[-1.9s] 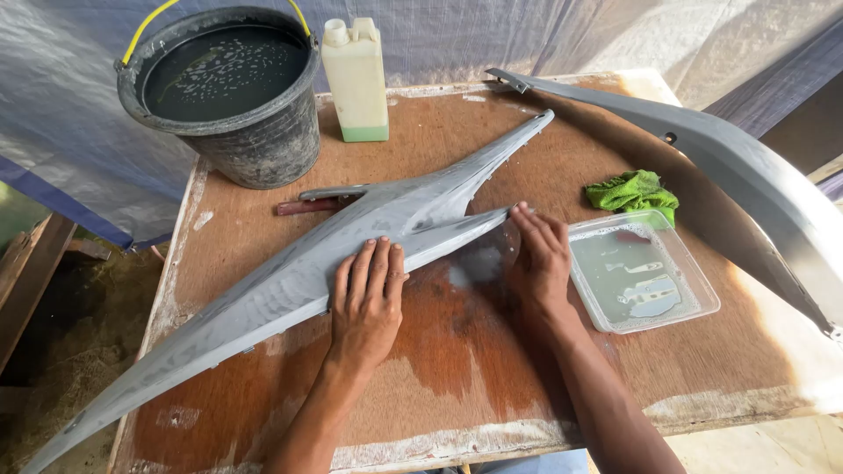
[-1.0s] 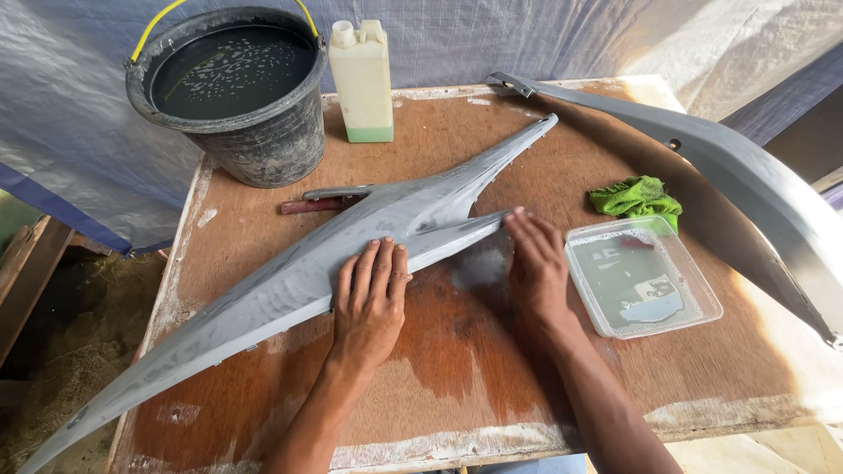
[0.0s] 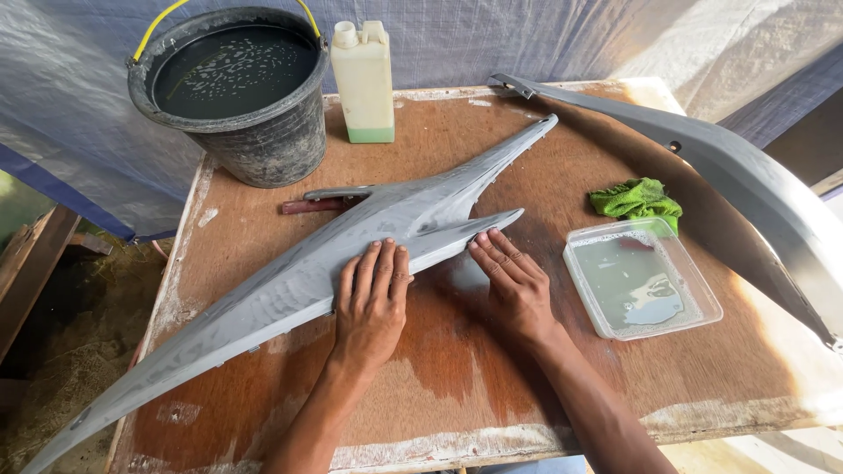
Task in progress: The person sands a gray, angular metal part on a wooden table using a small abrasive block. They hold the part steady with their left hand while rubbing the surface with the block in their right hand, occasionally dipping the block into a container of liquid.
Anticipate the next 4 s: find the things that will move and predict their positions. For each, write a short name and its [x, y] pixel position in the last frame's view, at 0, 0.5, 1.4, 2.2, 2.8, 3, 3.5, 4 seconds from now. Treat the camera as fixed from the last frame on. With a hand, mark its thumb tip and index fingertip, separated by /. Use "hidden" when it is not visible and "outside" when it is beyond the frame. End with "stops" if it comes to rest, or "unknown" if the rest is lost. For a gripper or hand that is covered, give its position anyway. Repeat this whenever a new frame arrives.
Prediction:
small reddish abrasive block: [478, 240] [487, 233] [478, 238] [485, 234] [499, 221] [513, 215] [567, 216] [600, 262]
right hand: [492, 258]/[469, 245] [502, 251]/[482, 239] [493, 252]/[472, 243] [498, 251]/[479, 240] [510, 239]/[488, 229] [522, 234]/[507, 216] [573, 227]/[560, 211] [598, 277]/[595, 266]

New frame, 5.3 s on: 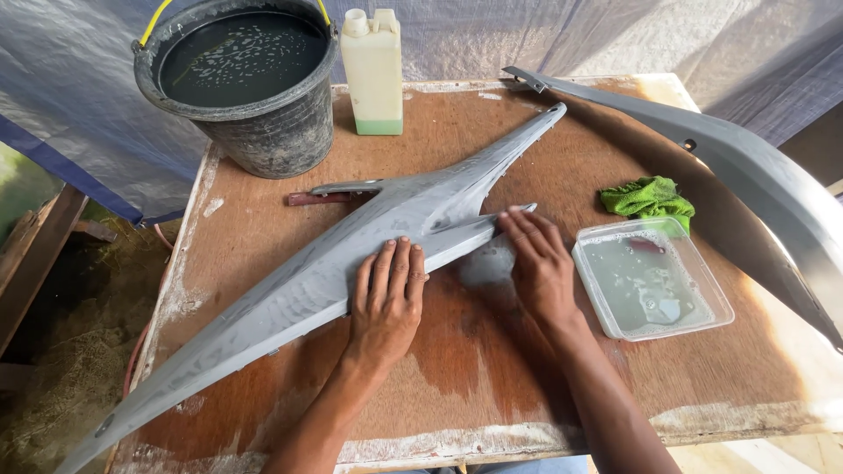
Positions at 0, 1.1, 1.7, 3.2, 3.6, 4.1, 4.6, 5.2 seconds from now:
gray angular pronged panel: [365, 241] [368, 244] [369, 248] [363, 252] stops
small reddish abrasive block: [507, 217] [499, 230] [453, 260] [458, 251] [505, 222] [517, 221] [515, 221] [491, 234]
left hand: [424, 268]/[417, 248] [429, 269]/[422, 250] [429, 273]/[422, 253] [413, 281]/[408, 217] [409, 287]/[407, 224] [406, 294]/[405, 232] [415, 292]/[411, 233] [435, 287]/[410, 231]
right hand: [522, 236]/[498, 213] [509, 249]/[491, 230] [455, 294]/[437, 269] [463, 278]/[449, 255] [516, 242]/[494, 223] [527, 243]/[507, 222] [524, 244]/[504, 222] [504, 259]/[481, 237]

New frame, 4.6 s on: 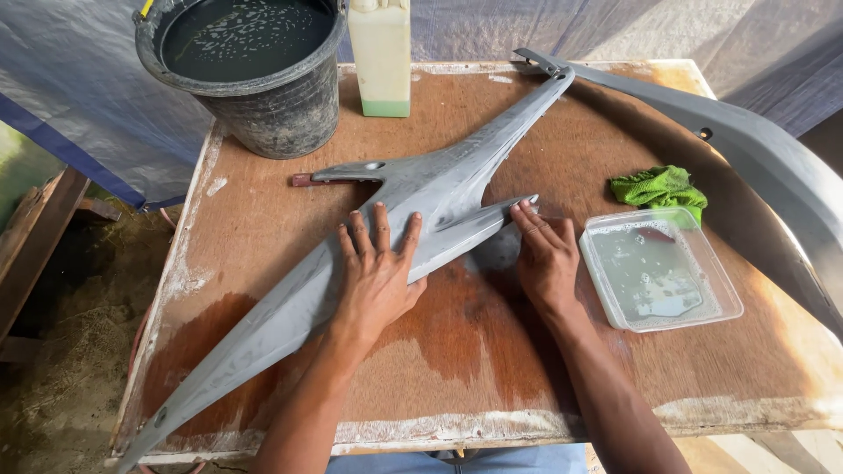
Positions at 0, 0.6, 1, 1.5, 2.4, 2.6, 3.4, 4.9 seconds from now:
small reddish abrasive block: [523, 207] [498, 219] [526, 204] [516, 214] [515, 220] [540, 200] [537, 199] [507, 224]
left hand: [420, 277]/[417, 216] [440, 272]/[416, 215] [439, 273]/[417, 217] [433, 277]/[418, 216] [434, 281]/[419, 213] stops
right hand: [531, 231]/[511, 208] [510, 245]/[488, 223] [531, 225]/[518, 203] [523, 238]/[507, 214] [528, 246]/[507, 222] [550, 225]/[536, 199] [541, 221]/[531, 198] [515, 248]/[493, 224]

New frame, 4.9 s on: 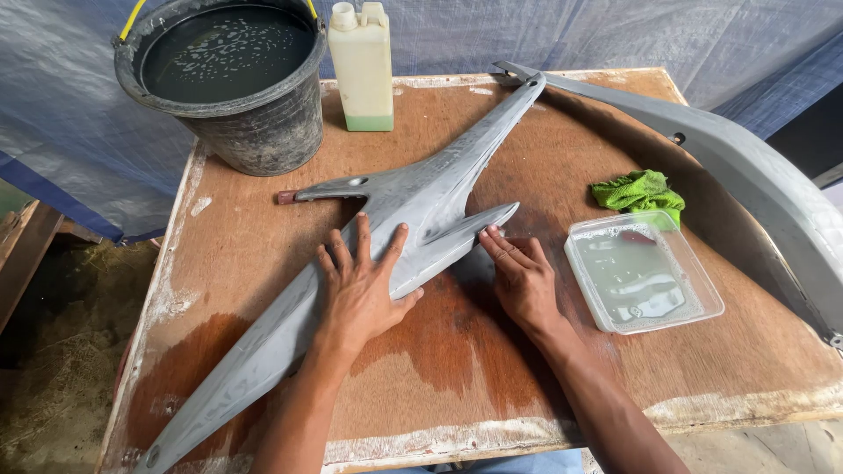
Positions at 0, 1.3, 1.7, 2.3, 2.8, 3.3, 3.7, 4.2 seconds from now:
small reddish abrasive block: [491, 232] [454, 248] [472, 238] [432, 264] [425, 263] [429, 261] [441, 254] [438, 254]
right hand: [500, 255]/[477, 233] [457, 273]/[441, 253] [480, 261]/[459, 238] [446, 290]/[421, 273] [435, 289]/[411, 274] [442, 290]/[416, 271] [447, 278]/[429, 259] [440, 281]/[425, 263]

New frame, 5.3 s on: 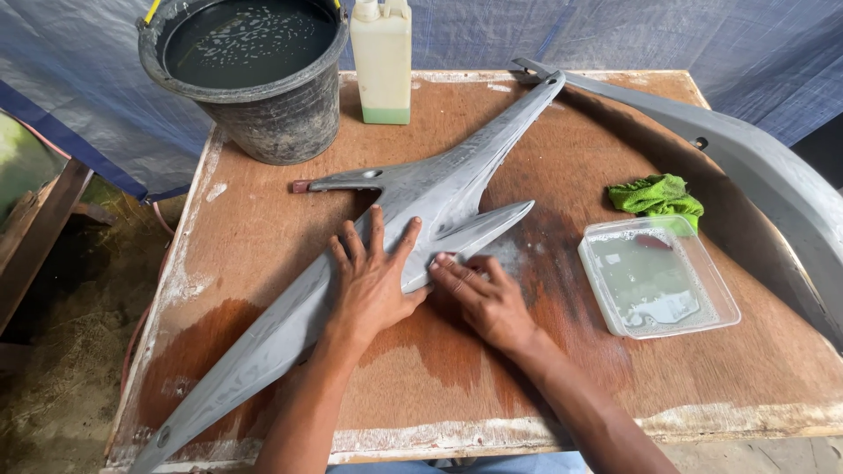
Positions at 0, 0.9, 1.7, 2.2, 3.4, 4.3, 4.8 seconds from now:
small reddish abrasive block: [444, 259] [441, 265] [494, 232] [487, 234] [454, 256] [463, 256] [483, 244]
right hand: [456, 284]/[433, 267] [455, 291]/[427, 272] [500, 255]/[483, 234] [495, 257]/[476, 234] [456, 281]/[441, 264] [469, 279]/[449, 264] [482, 271]/[472, 249]

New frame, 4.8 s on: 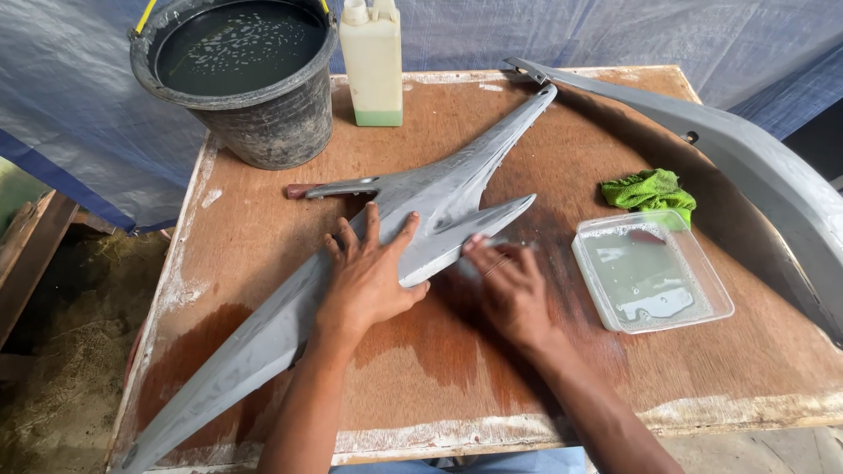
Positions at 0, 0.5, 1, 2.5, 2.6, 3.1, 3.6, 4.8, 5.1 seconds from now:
small reddish abrasive block: [476, 242] [486, 224] [494, 214] [510, 207] [471, 234] [471, 234] [483, 226] [483, 238] [513, 221]
left hand: [423, 288]/[410, 218] [424, 278]/[412, 210] [428, 271]/[413, 205] [427, 276]/[412, 205] [428, 275]/[413, 205] [428, 274]/[414, 206] [429, 275]/[415, 206] [427, 289]/[416, 220] [428, 292]/[416, 222]
right hand: [476, 269]/[465, 247] [493, 244]/[471, 227] [501, 232]/[483, 213] [517, 229]/[502, 210] [476, 255]/[460, 237] [481, 255]/[460, 241] [492, 247]/[468, 224] [501, 263]/[475, 244] [516, 240]/[505, 219]

